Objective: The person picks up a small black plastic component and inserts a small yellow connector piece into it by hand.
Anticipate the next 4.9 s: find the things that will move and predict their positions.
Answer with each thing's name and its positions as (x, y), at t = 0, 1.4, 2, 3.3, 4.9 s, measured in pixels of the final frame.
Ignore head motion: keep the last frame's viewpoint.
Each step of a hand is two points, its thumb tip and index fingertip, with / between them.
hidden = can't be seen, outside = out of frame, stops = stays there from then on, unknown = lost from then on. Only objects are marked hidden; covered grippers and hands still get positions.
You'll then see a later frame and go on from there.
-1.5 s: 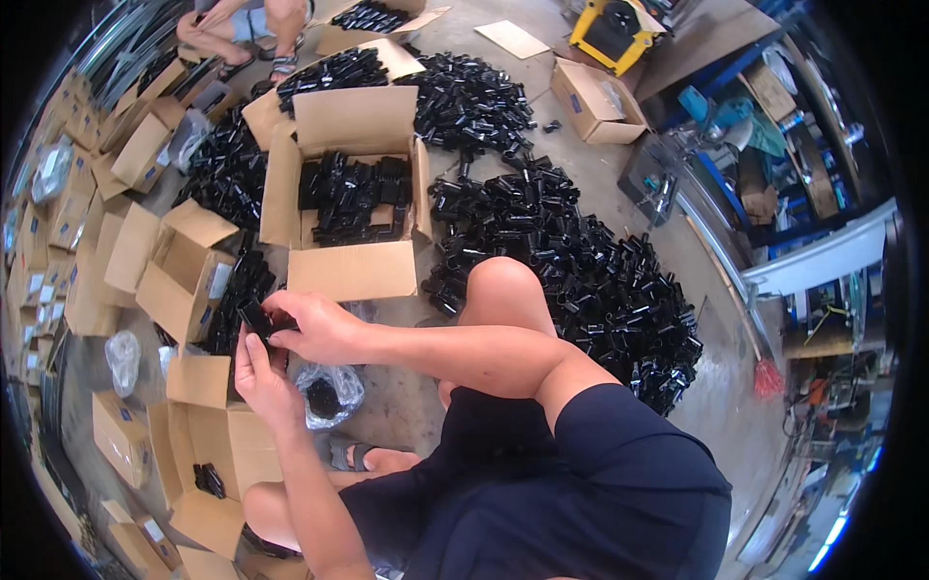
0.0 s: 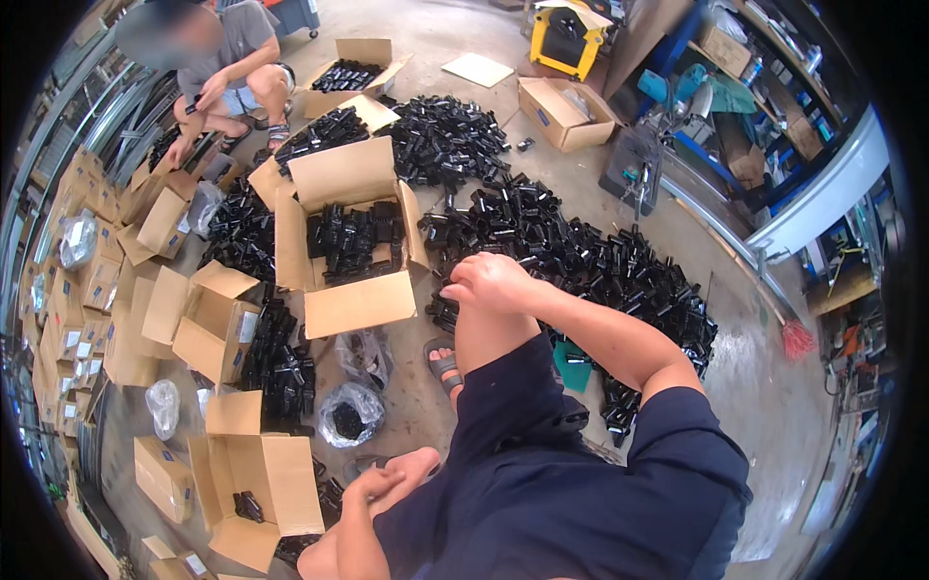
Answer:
left hand: (398, 470)/(393, 480) (430, 460)/(403, 447) (436, 454)/(415, 445) (430, 458)/(399, 445) (438, 459)/(415, 448)
right hand: (447, 292)/(462, 284) (463, 431)/(420, 412) (474, 432)/(432, 414) (458, 432)/(418, 411) (458, 426)/(431, 409)

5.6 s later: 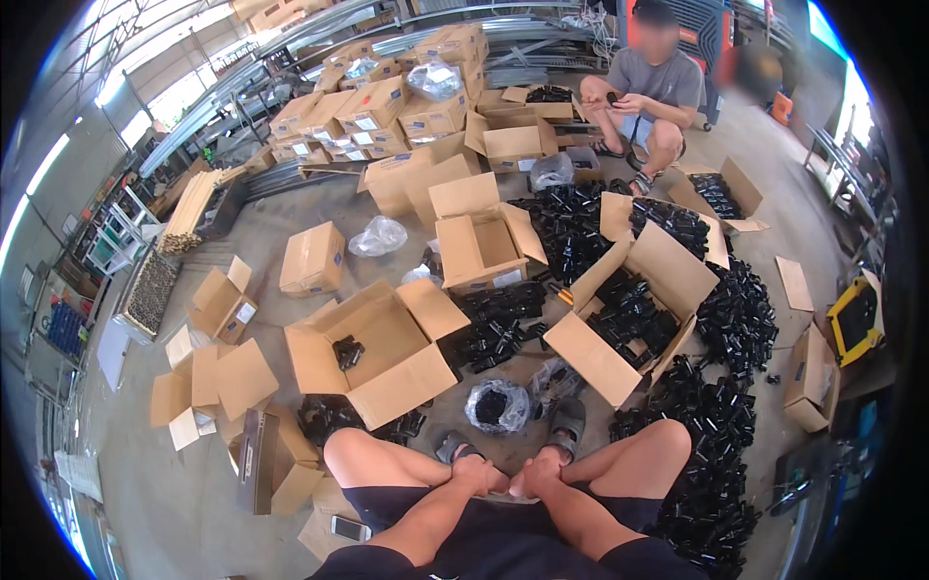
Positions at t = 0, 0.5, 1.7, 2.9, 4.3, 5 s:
black pipe joint half: hidden hidden hidden hidden (356, 352) (403, 323)
left hand: (484, 489)/(490, 466) (486, 490)/(494, 470) (486, 503)/(496, 474) (453, 410)/(589, 407) (363, 359)/(351, 354) (414, 326)/(407, 329)
right hand: (529, 489)/(532, 468) (528, 493)/(534, 474) (528, 499)/(530, 487) (532, 495)/(534, 475) stops

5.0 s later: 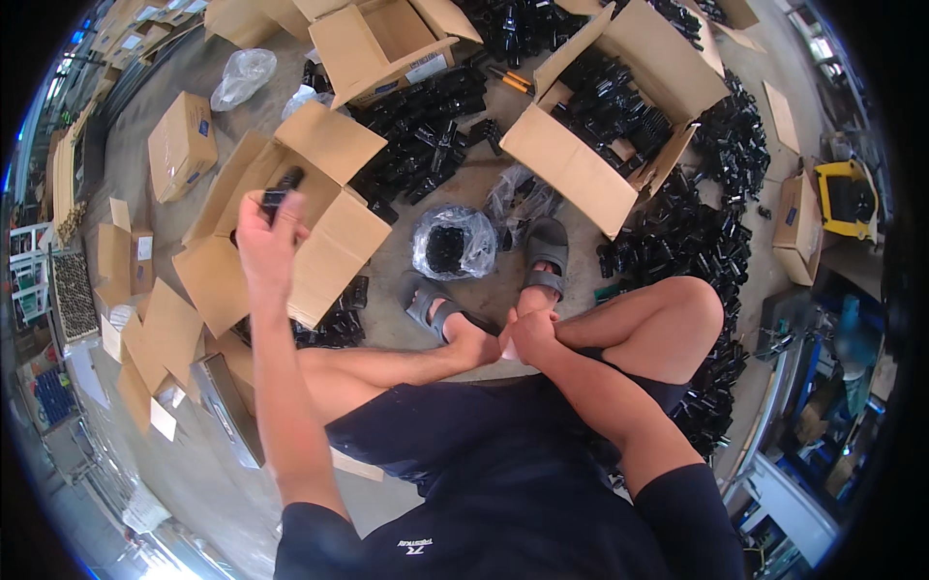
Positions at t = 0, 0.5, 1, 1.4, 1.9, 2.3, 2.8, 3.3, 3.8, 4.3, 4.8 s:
black pipe joint half: (279, 196) (423, 208) (391, 183) (408, 173) (498, 211) (503, 199) (500, 196) (429, 183) (382, 189) (384, 186) (345, 189)
black pipe joint half: (486, 132) (486, 132) (472, 138) (467, 139) (521, 194) (510, 187) (496, 188) (419, 185) (353, 196) (342, 189) (318, 200)
left hand: (296, 194)/(289, 200) (406, 183)/(422, 186) (366, 164)/(389, 160) (375, 162)/(403, 148) (472, 200)/(482, 177) (483, 198)/(491, 173) (489, 202)/(492, 175) (420, 188)/(417, 163) (392, 205)/(361, 181) (396, 204)/(361, 180) (325, 197)/(341, 181)
right hand: (527, 347)/(519, 318) (492, 179)/(505, 184) (488, 166)/(495, 169) (504, 151)/(504, 140) (515, 186)/(518, 144) (519, 174)/(514, 132) (510, 177)/(502, 135) (493, 187)/(491, 178) (446, 252)/(452, 244) (448, 246)/(453, 244) (446, 364)/(429, 361)

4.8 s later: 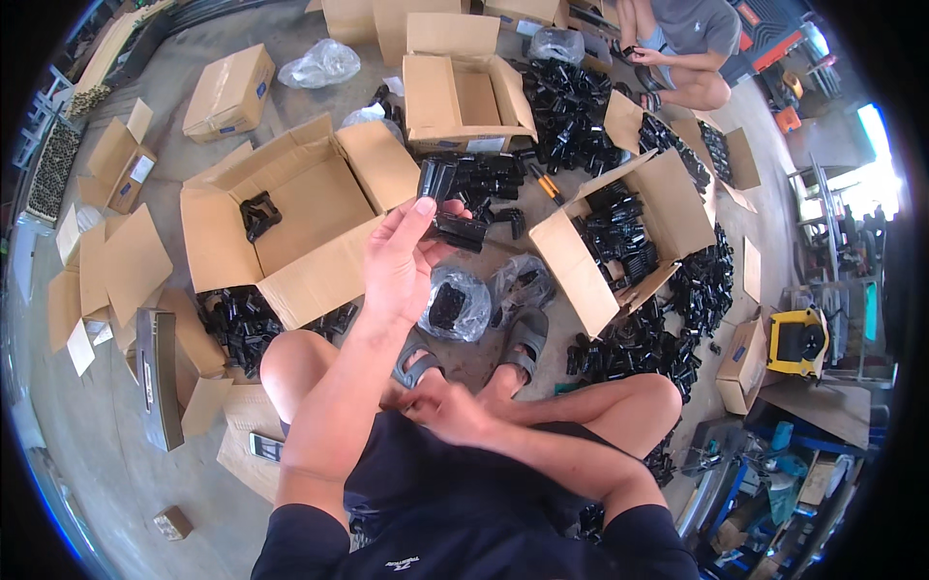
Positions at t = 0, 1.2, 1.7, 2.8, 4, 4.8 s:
black pipe joint half: (446, 207) (503, 238) (505, 250) (513, 259) (463, 239) (496, 186)
black pipe joint half: (446, 202) (503, 234) (505, 245) (515, 255) (463, 236) (495, 183)
small black bolt: hidden (545, 265) (520, 264) hidden hidden hidden
left hand: (427, 204)/(443, 199) (498, 263)/(489, 230) (495, 268)/(494, 236) (503, 279)/(504, 245) (435, 224)/(451, 220) (463, 179)/(473, 174)
right hand: (427, 405)/(412, 398) (545, 267)/(545, 252) (535, 271)/(535, 257) (523, 271)/(521, 234) (523, 281)/(527, 278) (505, 276)/(506, 269)

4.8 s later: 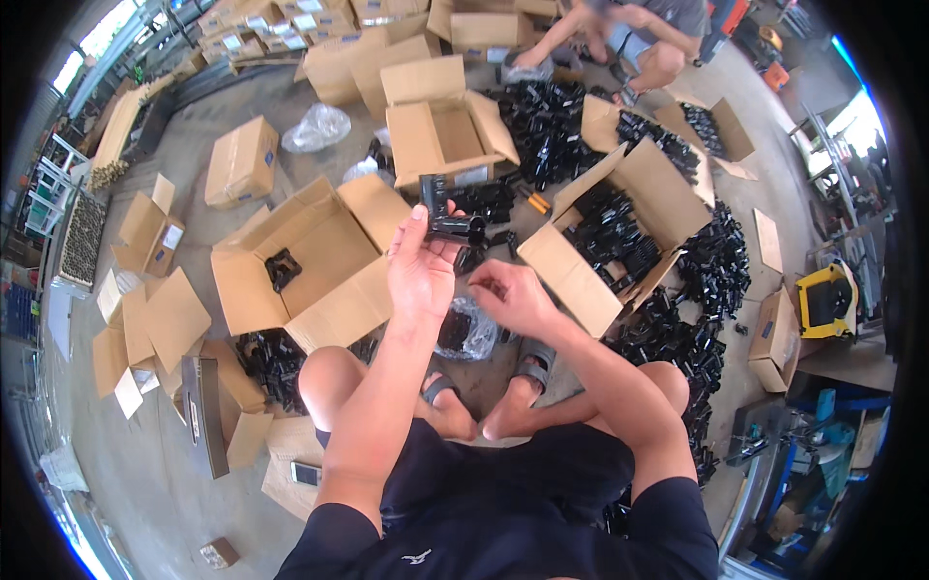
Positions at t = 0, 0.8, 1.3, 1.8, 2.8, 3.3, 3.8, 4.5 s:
black pipe joint half: (446, 216) (504, 206) (509, 208) (517, 203) stops
black pipe joint half: (444, 213) (501, 200) (507, 204) (515, 198) (513, 198) (516, 202) stops
left hand: (416, 215)/(426, 210) (474, 191)/(480, 189) (485, 198)/(492, 189) (502, 206)/(497, 193) (503, 211)/(496, 198) (507, 215)/(501, 203) stops
right hand: (479, 291)/(480, 285) (522, 299)/(524, 285) (553, 205)/(549, 190) (537, 208)/(535, 195) (526, 215)/(525, 209) (528, 215)/(525, 218) stops

